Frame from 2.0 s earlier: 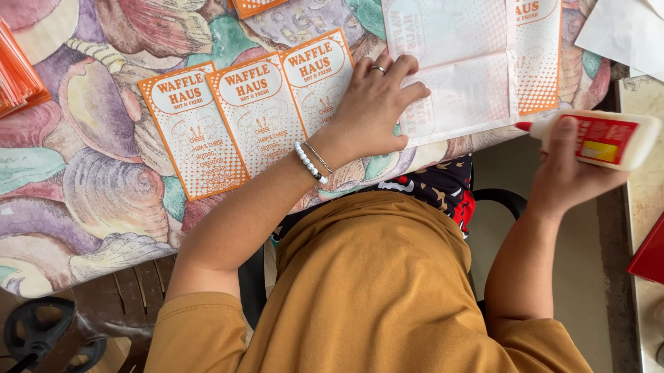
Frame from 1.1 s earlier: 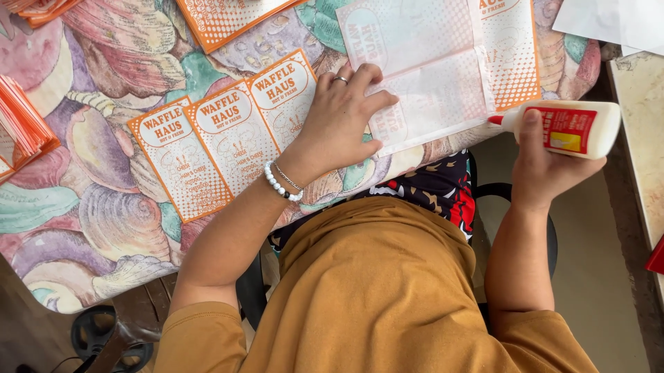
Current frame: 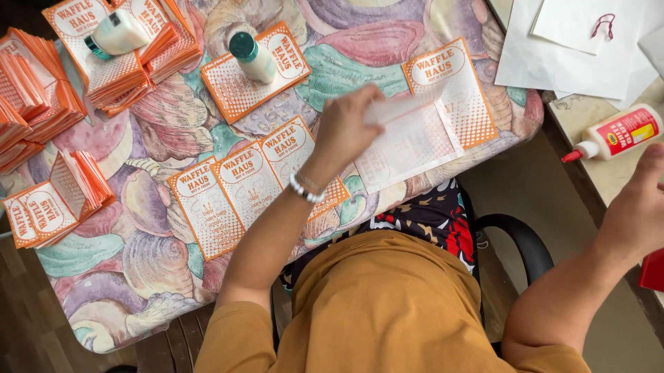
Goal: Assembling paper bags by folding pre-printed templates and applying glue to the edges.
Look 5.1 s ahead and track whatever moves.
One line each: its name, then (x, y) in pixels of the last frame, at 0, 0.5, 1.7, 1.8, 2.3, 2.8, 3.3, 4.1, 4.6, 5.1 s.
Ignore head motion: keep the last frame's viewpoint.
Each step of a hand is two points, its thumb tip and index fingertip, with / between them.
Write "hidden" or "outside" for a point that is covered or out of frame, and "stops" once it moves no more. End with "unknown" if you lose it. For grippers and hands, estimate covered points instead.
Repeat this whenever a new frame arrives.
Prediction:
orange and white Waffle Haus paper bag template: (407, 133) (419, 148) (414, 206) (411, 206) (405, 197) (402, 195) (407, 201) (391, 203) (396, 210) (409, 187)
left hand: (384, 135)/(384, 107) (406, 153)/(393, 121) (388, 185)/(381, 176) (382, 187)/(378, 175) (368, 183)/(368, 175) (366, 182)/(365, 175) (378, 191)/(381, 186) (369, 187)/(369, 184) (381, 223)/(368, 170) (342, 186)/(336, 196)
right hand: (659, 147)/(646, 188) (551, 146)/(603, 132) (460, 181)/(548, 134) (458, 183)/(545, 135) (446, 183)/(528, 133) (444, 180)/(520, 130) (446, 185)/(521, 137) (443, 179)/(448, 168) (416, 181)/(461, 131) (472, 184)/(519, 124)

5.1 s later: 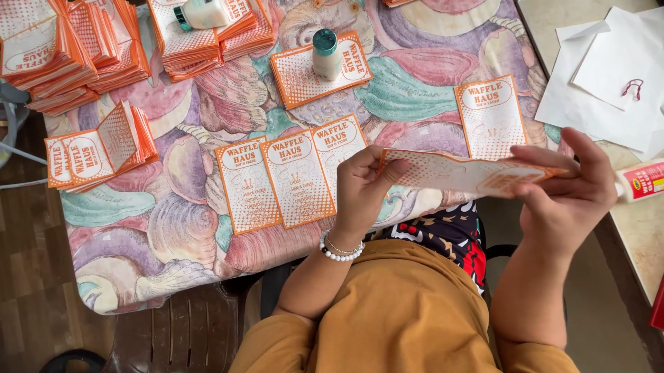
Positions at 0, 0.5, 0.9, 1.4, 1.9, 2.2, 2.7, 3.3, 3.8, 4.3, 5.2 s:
orange and white Waffle Haus paper bag template: (467, 174) (471, 180) (474, 183) (474, 185) (474, 177) (470, 177) (467, 180) (467, 182) (452, 164) (433, 169) (495, 110)
left hand: (406, 162)/(396, 172) (407, 160)/(407, 157) (406, 161)/(406, 160) (407, 162)/(406, 160) (402, 158)/(403, 157) (399, 159)/(399, 158) (398, 159)/(398, 158) (396, 159)/(397, 158) (401, 158)/(402, 155) (394, 152)/(393, 149) (394, 153)/(396, 155)
right hand: (522, 181)/(575, 132) (546, 171)/(620, 141) (557, 171)/(631, 143) (554, 171)/(629, 140) (553, 170)/(628, 135) (542, 168)/(621, 138) (543, 166)/(623, 130) (541, 165)/(619, 130) (524, 180)/(576, 134) (473, 144)/(476, 152) (497, 143)/(510, 111)

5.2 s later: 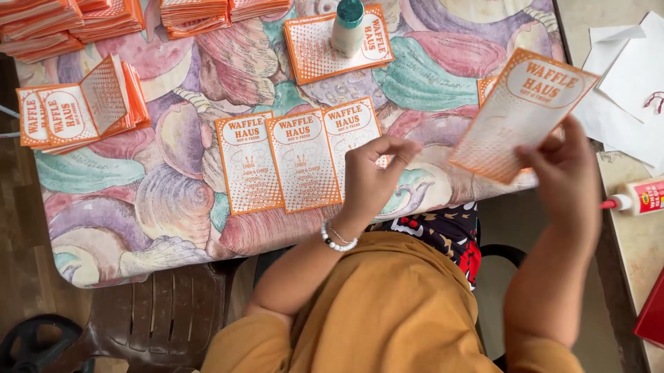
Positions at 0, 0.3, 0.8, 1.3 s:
orange and white Waffle Haus paper bag template: (352, 140) (358, 144) (358, 142) (376, 146)
left hand: (419, 153)/(419, 154) (370, 209)/(364, 178) (360, 187)/(373, 173) (383, 185)/(393, 163)
right hand: (519, 150)/(537, 118) (544, 132)/(562, 93) (489, 168)/(496, 151) (428, 162)/(419, 147)

